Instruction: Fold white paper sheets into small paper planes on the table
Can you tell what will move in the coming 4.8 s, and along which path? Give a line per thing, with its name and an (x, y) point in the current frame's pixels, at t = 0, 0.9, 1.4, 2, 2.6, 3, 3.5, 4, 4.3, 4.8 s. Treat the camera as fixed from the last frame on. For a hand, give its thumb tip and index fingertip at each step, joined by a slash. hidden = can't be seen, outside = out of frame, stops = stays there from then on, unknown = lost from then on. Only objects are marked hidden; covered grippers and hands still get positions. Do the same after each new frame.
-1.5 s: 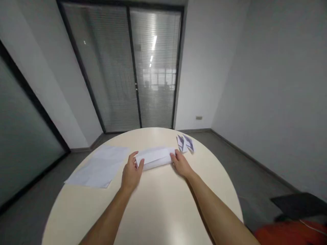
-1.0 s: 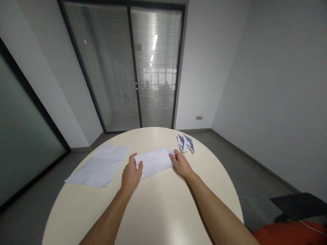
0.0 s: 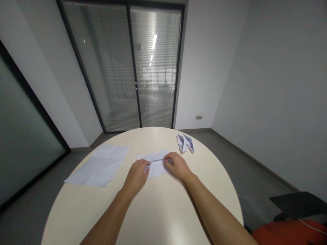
folded white paper sheet: (156, 164) (156, 166) (157, 170) (156, 171) (152, 168) (152, 166) (153, 166) (152, 166) (156, 169) (158, 172)
left hand: (147, 169)/(151, 166) (153, 172)/(154, 163) (155, 176)/(152, 164) (154, 176)/(153, 164) (146, 169)/(146, 161) (150, 171)/(148, 162) (151, 173)/(149, 163) (152, 174)/(152, 164) (153, 178)/(156, 166) (155, 175)/(153, 163)
right hand: (166, 161)/(164, 160) (162, 170)/(156, 165) (160, 169)/(160, 159) (162, 167)/(161, 158) (157, 184)/(155, 165) (158, 180)/(155, 167) (159, 177)/(159, 172) (159, 174)/(160, 173) (159, 167)/(157, 166) (161, 169)/(157, 162)

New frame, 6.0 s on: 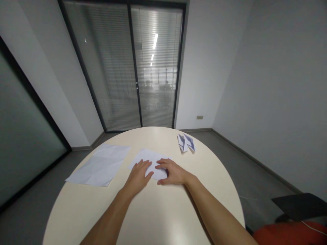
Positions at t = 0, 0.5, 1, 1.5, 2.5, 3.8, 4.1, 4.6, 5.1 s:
left hand: (152, 172)/(152, 163) (154, 180)/(155, 174) (154, 176)/(155, 177) (153, 171)/(155, 173) (149, 169)/(151, 167) (154, 175)/(158, 171) (154, 175)/(158, 169) (154, 176)/(158, 169) (153, 173)/(158, 168)
right hand: (159, 186)/(156, 168) (160, 180)/(157, 173) (161, 180)/(160, 178) (160, 165)/(162, 169) (164, 163)/(161, 159) (163, 166)/(160, 164) (160, 172)/(160, 160) (168, 161)/(166, 157) (156, 181)/(155, 161)

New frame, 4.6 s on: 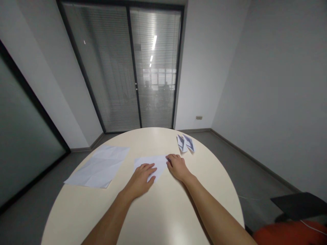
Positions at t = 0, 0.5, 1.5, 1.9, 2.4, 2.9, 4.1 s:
left hand: (153, 177)/(157, 169) (152, 174)/(158, 169) (151, 176)/(158, 171) (150, 175)/(158, 168) (149, 177)/(157, 169) (158, 189)/(158, 170) (155, 171)/(156, 175)
right hand: (168, 162)/(166, 158) (156, 182)/(155, 162) (170, 160)/(166, 154) (159, 171)/(158, 162) (158, 177)/(158, 162) (164, 167)/(158, 165) (165, 169)/(159, 170)

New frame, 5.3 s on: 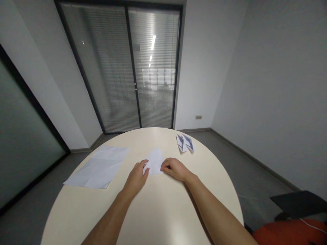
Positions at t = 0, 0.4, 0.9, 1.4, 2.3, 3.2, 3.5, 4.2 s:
left hand: (147, 168)/(148, 161) (147, 170)/(149, 163) (146, 172)/(154, 169) (155, 176)/(156, 167) (146, 169)/(143, 163) (155, 176)/(150, 164) (155, 177)/(151, 164) (155, 174)/(152, 167)
right hand: (161, 169)/(162, 173) (162, 170)/(158, 167) (162, 171)/(158, 168) (160, 175)/(155, 173) (159, 176)/(156, 168) (159, 175)/(157, 166) stops

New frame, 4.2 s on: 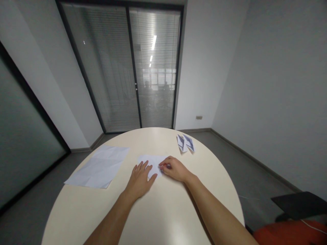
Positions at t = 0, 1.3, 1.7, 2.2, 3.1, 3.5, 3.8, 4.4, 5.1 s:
folded white paper sheet: (155, 168) (161, 176) (160, 177) (155, 174) (156, 170) stops
left hand: (155, 174)/(152, 167) (152, 179)/(159, 174) (148, 174)/(156, 173) (156, 178)/(155, 168) (152, 177)/(156, 170) (153, 178)/(157, 171) (153, 178)/(158, 170) (152, 179)/(157, 169) (149, 175)/(155, 171)
right hand: (163, 168)/(158, 166) (165, 165)/(160, 164) (169, 166)/(159, 163) (162, 175)/(159, 170) (163, 176)/(159, 166) (160, 178)/(157, 166) (160, 180)/(157, 164) (161, 179)/(157, 166) (163, 176)/(161, 171)

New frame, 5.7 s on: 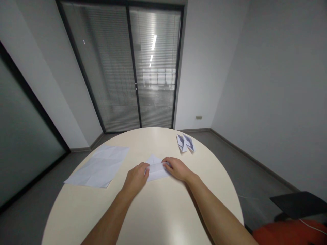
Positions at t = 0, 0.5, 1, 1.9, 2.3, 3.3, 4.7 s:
left hand: (147, 169)/(150, 167) (146, 170)/(150, 165) (145, 170)/(147, 166) (149, 171)/(151, 169) (149, 171)/(151, 170) (153, 170)/(152, 166) (155, 175)/(153, 169)
right hand: (165, 165)/(162, 164) (167, 165)/(161, 162) (155, 177)/(149, 173) (158, 172)/(155, 170) (158, 170)/(154, 169) (159, 171)/(161, 175) (162, 170)/(158, 167)

